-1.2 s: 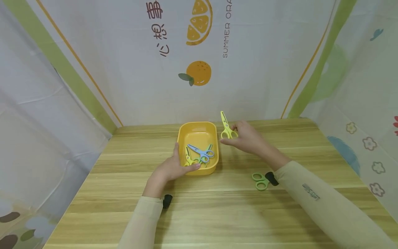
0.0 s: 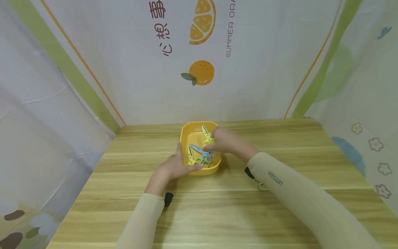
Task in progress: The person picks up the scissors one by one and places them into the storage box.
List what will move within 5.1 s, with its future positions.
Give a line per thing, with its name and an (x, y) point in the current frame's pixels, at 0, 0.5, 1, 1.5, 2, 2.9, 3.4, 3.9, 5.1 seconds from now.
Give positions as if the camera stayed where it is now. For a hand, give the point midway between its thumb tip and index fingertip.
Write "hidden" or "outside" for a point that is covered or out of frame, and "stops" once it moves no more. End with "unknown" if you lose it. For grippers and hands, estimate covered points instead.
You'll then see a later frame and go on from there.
green scissors: (263, 186) (263, 186) (263, 186) (263, 186) (263, 186) (263, 186) (265, 179) (257, 173) (255, 166)
right hand: (206, 148) (203, 151) (204, 140) (207, 135) (212, 136) (242, 165) (263, 188) (253, 183) (256, 171)

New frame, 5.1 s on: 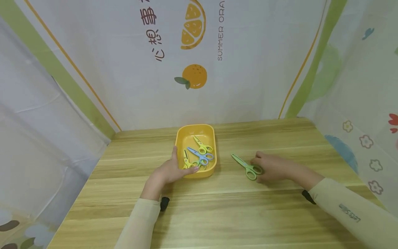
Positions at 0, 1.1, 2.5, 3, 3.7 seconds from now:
green scissors: (246, 167) (246, 168) (245, 163) (242, 153) (235, 143)
right hand: (250, 172) (247, 176) (245, 171) (243, 163) (234, 152)

